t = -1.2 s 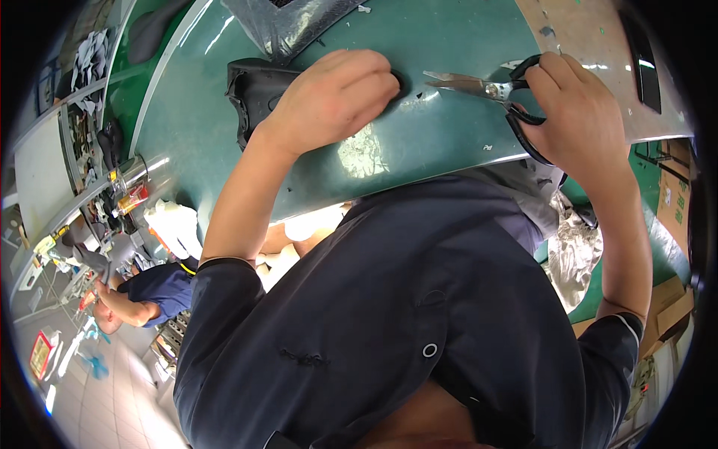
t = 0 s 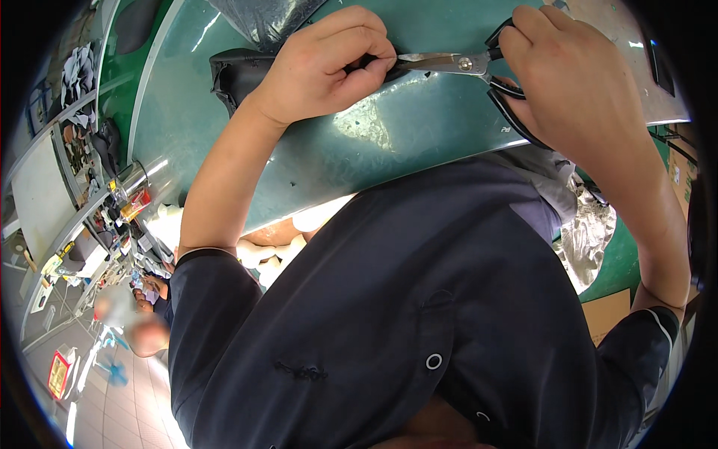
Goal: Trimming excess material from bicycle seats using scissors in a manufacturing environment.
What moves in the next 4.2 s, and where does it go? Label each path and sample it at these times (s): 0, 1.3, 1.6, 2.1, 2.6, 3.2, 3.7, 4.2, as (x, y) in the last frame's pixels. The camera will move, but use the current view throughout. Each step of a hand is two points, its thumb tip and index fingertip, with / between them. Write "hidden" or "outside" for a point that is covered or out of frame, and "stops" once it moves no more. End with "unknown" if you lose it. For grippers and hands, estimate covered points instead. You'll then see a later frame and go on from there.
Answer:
black-handled metal scissors: (473, 64) (462, 54) (475, 19) hidden hidden hidden hidden hidden
black bicycle seat: (260, 81) (292, 90) (293, 88) (268, 90) hidden hidden hidden hidden
black bicycle seat: (136, 20) (136, 20) (136, 20) (136, 20) (136, 20) (136, 20) hidden (352, 100)
left hand: (376, 61)/(386, 56) (371, 67)/(368, 65) (350, 39)/(340, 30) (399, 101)/(416, 41) unknown
right hand: (520, 91)/(530, 70) (503, 58)/(502, 37) (517, 38)/(527, 17) unknown

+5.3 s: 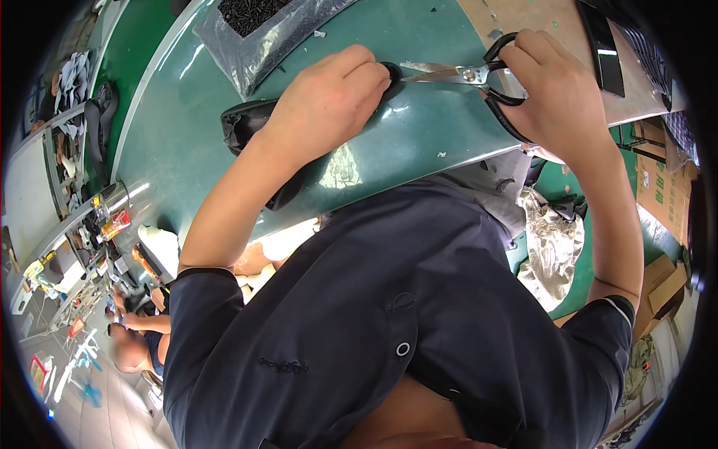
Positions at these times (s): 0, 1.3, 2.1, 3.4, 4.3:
black-handled metal scissors: (476, 75) (452, 60) (450, 70) (445, 77) (493, 2)
black bicycle seat: (275, 135) (310, 123) (305, 122) (312, 114) hidden
left hand: (382, 89)/(381, 79) (366, 126)/(341, 99) (363, 126)/(338, 94) (371, 118)/(345, 92) unknown
right hand: (498, 88)/(508, 58) (474, 52)/(472, 35) (471, 63)/(472, 47) (471, 83)/(481, 67) (503, 36)/(514, 23)

